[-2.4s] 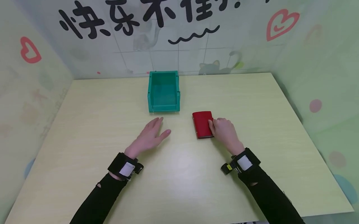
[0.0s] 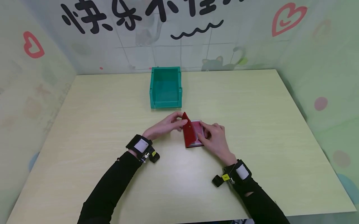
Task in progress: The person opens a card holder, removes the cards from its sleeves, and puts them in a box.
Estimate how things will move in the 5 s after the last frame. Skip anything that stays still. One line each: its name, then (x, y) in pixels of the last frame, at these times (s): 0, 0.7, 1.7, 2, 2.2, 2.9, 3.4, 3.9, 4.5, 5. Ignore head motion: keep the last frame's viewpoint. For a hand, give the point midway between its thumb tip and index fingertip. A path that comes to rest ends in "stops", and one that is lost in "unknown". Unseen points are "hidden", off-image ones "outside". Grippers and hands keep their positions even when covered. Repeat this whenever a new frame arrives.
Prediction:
red card holder: (192, 133) (186, 134) (184, 133) (184, 132) (184, 133) (181, 134) (181, 136) stops
red VIP card: (196, 132) (192, 132) (192, 132) (191, 132) (191, 133) (180, 130) (172, 135) (172, 135) stops
left hand: (184, 120) (174, 121) (175, 119) (175, 119) (175, 119) (168, 124) (165, 127) (164, 132) stops
right hand: (195, 127) (191, 126) (192, 124) (191, 122) (190, 121) (179, 125) (173, 131) (175, 130) stops

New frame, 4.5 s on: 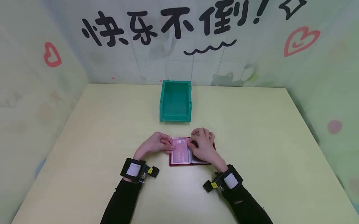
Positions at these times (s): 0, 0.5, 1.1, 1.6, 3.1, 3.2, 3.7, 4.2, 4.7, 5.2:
teal plastic box: (176, 101) (176, 101) (176, 101) (176, 101) (176, 101) (176, 101) (187, 103) (193, 104) (193, 105) (207, 103)
red VIP card: (180, 151) (180, 151) (181, 150) (182, 150) (181, 107) (179, 103) (190, 106) (191, 110) (192, 112) (204, 112)
right hand: (186, 143) (186, 145) (185, 145) (187, 145) (183, 99) (180, 97) (190, 99) (192, 104) (192, 115) (202, 122)

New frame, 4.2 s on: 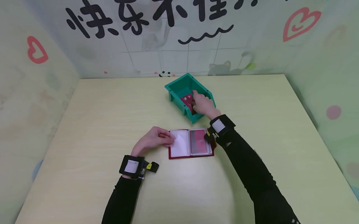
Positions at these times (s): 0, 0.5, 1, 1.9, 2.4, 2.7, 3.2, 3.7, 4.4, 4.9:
teal plastic box: (190, 97) (190, 97) (204, 95) (210, 96) stops
red VIP card: (188, 103) (189, 105) (202, 105) (207, 105) stops
red VIP card: (199, 142) (199, 142) (199, 142) (197, 141) (194, 139) (186, 140) (178, 141) stops
left hand: (172, 139) (171, 139) (171, 134) (191, 140) (191, 139) (188, 140) (175, 134) (172, 133) stops
right hand: (189, 97) (189, 109) (200, 114) (199, 134) (199, 134) (199, 135) (195, 135) (184, 137) (185, 140) (186, 140)

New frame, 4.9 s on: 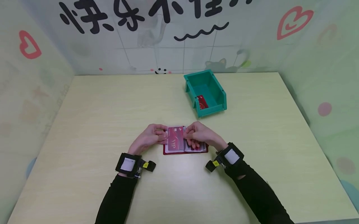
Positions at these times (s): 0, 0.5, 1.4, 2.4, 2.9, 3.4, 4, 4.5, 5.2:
red VIP card: (176, 139) (176, 139) (179, 139) (201, 123) (203, 97) (202, 101) stops
left hand: (167, 132) (167, 132) (166, 132) (166, 132) (167, 131) (167, 131) (168, 130) (180, 134) (184, 136)
right hand: (182, 137) (181, 137) (183, 137) (204, 118) (204, 93) (202, 104) (197, 119) (195, 127) (196, 124)

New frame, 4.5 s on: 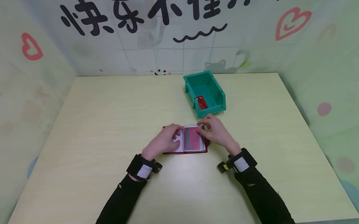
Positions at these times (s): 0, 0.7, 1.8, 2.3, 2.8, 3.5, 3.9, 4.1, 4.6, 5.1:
red VIP card: (192, 139) (191, 139) (180, 134) (176, 139) (176, 139) (178, 140) (185, 140) (190, 139) (205, 118) (205, 98)
left hand: (179, 135) (184, 137) (178, 131) (167, 129) stops
right hand: (194, 127) (195, 125) (183, 130) (178, 132) (179, 131) (181, 129) (187, 130) (191, 128) (202, 106) (202, 90)

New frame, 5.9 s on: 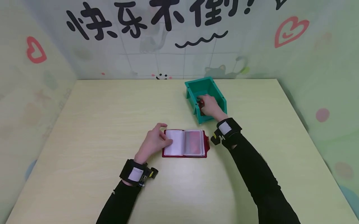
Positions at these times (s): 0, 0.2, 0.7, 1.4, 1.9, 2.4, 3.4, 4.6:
red VIP card: (194, 142) (194, 142) (194, 142) (194, 142) (193, 141) (191, 140) (176, 139) (175, 142)
left hand: (168, 133) (169, 134) (188, 144) (187, 142) (185, 140) (185, 138) (168, 132) (167, 139)
right hand: (197, 102) (198, 105) (197, 133) (197, 132) (195, 132) (193, 135) (178, 141) (180, 137)

